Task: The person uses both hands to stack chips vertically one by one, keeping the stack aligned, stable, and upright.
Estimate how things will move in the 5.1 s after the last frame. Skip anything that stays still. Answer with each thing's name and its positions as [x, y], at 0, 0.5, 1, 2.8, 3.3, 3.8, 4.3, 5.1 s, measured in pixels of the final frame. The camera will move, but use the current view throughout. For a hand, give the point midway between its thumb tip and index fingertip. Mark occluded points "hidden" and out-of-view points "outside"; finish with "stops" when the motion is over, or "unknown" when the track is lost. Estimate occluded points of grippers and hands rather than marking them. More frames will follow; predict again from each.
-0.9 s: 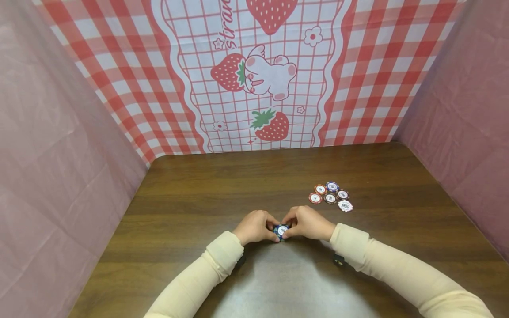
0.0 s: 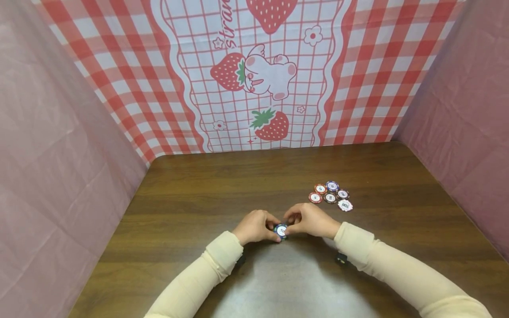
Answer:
white poker chip: [345, 205] [345, 205] [345, 205] [345, 205] [344, 205] [345, 205] [345, 204] [341, 193]
right hand: [289, 226] [311, 208] [339, 200] [351, 209] [349, 206] [348, 208] [349, 207] [345, 195]

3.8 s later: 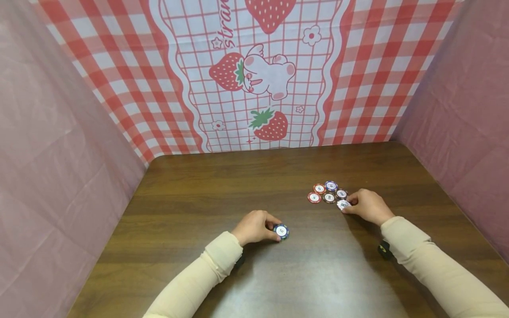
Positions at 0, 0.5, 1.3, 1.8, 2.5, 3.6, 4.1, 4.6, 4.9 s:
white poker chip: [344, 205] [344, 204] [340, 193] [325, 194] [296, 207] [286, 228] [283, 228] stops
right hand: [347, 208] [348, 207] [344, 195] [330, 196] [302, 207] [290, 227] [288, 229] stops

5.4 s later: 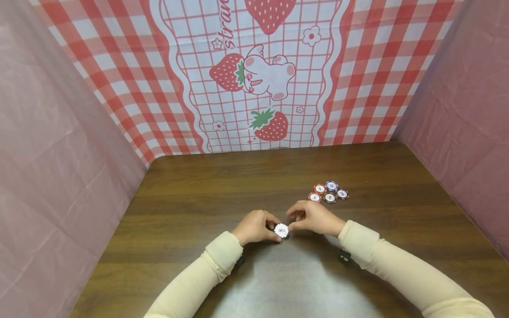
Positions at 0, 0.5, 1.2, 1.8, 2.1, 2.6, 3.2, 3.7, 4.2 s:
right hand: [292, 222] [309, 206] [341, 189] [344, 189] [343, 192] [342, 194] [344, 196] [344, 194] [342, 189]

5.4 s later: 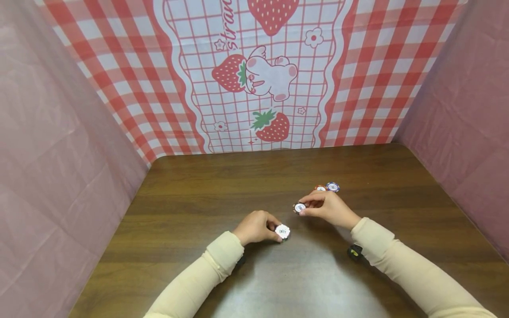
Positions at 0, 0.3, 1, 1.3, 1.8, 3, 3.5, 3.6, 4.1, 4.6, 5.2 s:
brown poker chip: [300, 208] [293, 215] [288, 225] [287, 227] [285, 229] stops
right hand: [304, 208] [296, 215] [291, 226] [290, 228] [289, 229] [286, 231] [288, 227] [290, 225] [306, 209] [329, 197] [339, 196]

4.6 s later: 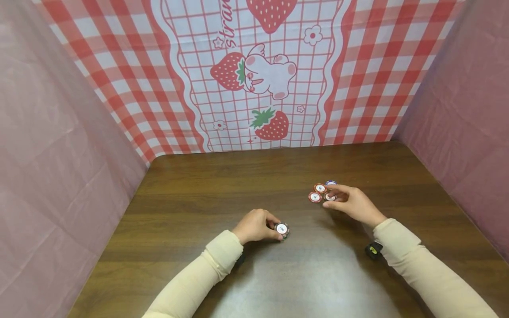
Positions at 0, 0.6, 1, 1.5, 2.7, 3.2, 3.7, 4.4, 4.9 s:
black poker chip: [330, 197] [330, 197] [330, 197] [330, 197] [329, 199] [330, 194] [328, 190] [308, 201] [295, 211]
right hand: [328, 196] [339, 194] [338, 197] [336, 199] [333, 198] [335, 194] [332, 190] [313, 200] [300, 211]

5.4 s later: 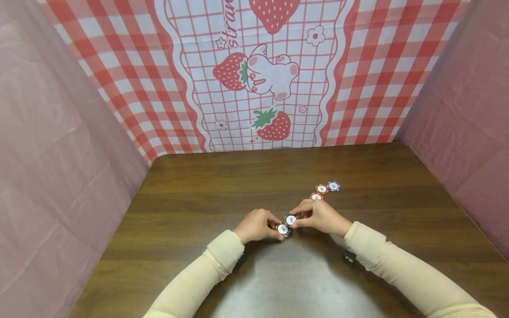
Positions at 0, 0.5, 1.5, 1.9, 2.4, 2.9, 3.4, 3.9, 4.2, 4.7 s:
black poker chip: [291, 220] [287, 226] [284, 228] stops
right hand: [295, 220] [291, 226] [287, 229] [287, 229] [294, 215] [313, 196] [332, 186] [338, 183] stops

